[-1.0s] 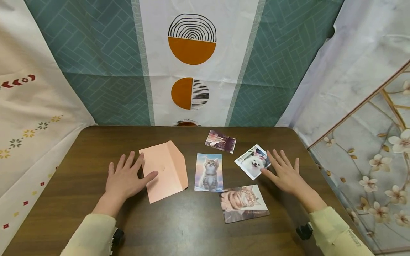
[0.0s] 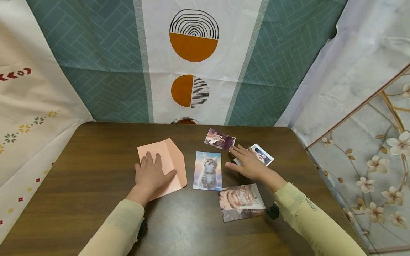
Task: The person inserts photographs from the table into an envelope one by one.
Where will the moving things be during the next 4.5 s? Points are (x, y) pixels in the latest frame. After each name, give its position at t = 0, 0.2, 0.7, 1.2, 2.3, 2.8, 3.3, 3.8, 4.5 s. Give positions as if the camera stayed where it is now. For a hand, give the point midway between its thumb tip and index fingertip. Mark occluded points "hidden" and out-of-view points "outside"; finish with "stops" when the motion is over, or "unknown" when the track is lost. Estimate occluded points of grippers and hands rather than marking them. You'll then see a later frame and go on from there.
pink envelope: (163, 168) (162, 169) (160, 168) (156, 167) (153, 168) (151, 168) stops
left hand: (163, 163) (163, 163) (161, 164) (152, 167) (147, 168) (144, 167) (143, 167) stops
right hand: (227, 157) (223, 157) (216, 157) stops

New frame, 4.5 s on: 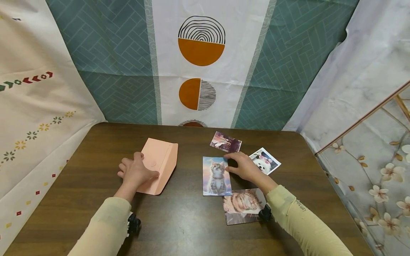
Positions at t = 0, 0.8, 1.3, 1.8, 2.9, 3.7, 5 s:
pink envelope: (156, 166) (156, 158) (161, 156) (163, 157) (167, 156) (167, 153) (170, 152)
pastel kitten photo: (216, 176) (216, 178) (216, 180) (215, 181) (200, 160) (192, 155) (186, 153)
left hand: (147, 166) (149, 159) (156, 157) (159, 157) (165, 154) (166, 152) (170, 150)

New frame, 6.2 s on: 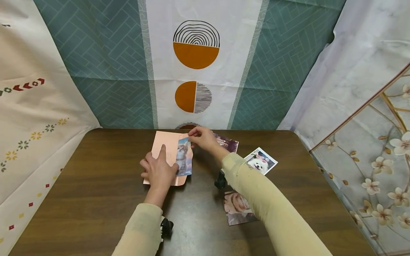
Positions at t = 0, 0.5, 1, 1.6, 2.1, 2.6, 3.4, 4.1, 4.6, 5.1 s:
right hand: (186, 138) (187, 139) (187, 138) (186, 139) (184, 139) (180, 137) (178, 137) (178, 137) (180, 139) (180, 140)

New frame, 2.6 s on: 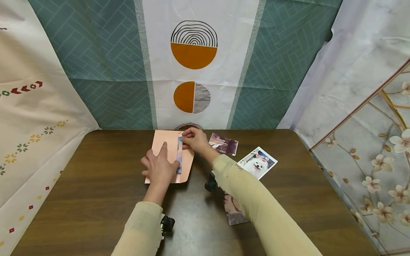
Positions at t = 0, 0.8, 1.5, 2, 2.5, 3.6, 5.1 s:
right hand: (179, 138) (177, 138) (177, 138) (179, 140) (179, 141) (226, 136) (229, 152)

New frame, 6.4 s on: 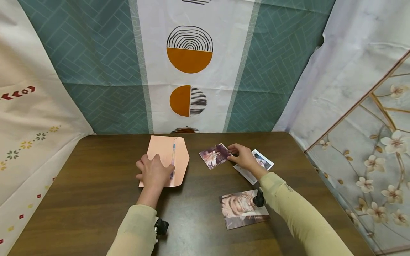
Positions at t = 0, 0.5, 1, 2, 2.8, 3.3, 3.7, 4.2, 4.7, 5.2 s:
purple photo of a figure in a gown: (215, 156) (213, 158) (213, 158) (214, 160) (208, 149) (191, 154) (189, 157) (188, 158) (182, 156) (181, 156)
right hand: (226, 153) (225, 151) (224, 154) (222, 152) (217, 137) (198, 140) (193, 143) (190, 144) (183, 142) (185, 140)

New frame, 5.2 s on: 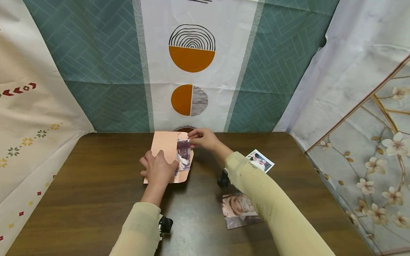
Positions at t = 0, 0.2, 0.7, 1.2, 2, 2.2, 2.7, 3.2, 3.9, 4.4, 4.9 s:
right hand: (187, 139) (186, 140) (184, 141) (181, 143) (182, 155) (181, 155) (181, 155) (193, 148) (229, 141) (258, 150) (269, 159)

